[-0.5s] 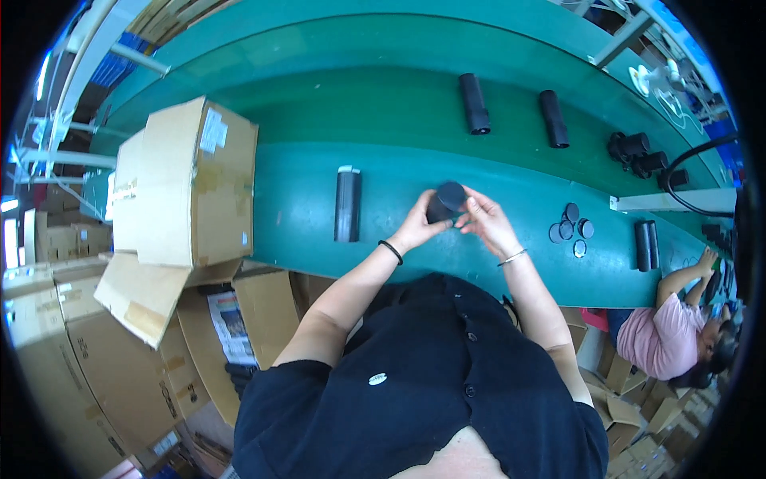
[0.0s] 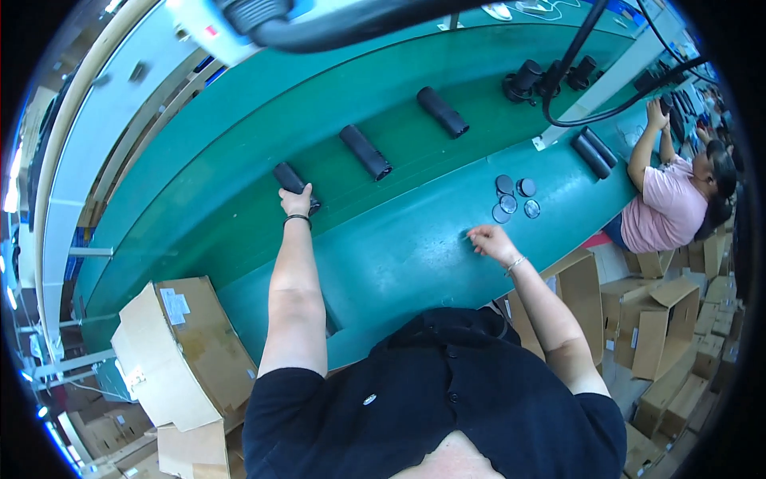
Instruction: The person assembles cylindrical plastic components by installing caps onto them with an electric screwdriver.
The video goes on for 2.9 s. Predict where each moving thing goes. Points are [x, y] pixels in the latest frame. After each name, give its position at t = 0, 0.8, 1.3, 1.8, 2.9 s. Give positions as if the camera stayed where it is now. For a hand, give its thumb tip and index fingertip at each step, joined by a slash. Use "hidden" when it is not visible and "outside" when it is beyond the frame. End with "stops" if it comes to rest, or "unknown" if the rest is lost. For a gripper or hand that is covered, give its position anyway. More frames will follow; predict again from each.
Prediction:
black plastic tube with cap: [296, 187] [317, 170] stops
black plastic tube with white rim: [330, 321] [335, 292] [389, 281] [404, 273] [415, 288]
round black cap: [504, 184] [475, 190] [424, 280] hidden [396, 272]
left hand: [311, 184]/[285, 189] [351, 288]/[324, 265] [409, 278]/[390, 250] [406, 277]/[387, 256] [393, 282]/[385, 277]
right hand: [472, 235]/[468, 235] [472, 201]/[469, 179] [435, 280]/[410, 269] [424, 277]/[410, 271] [405, 276]/[388, 260]

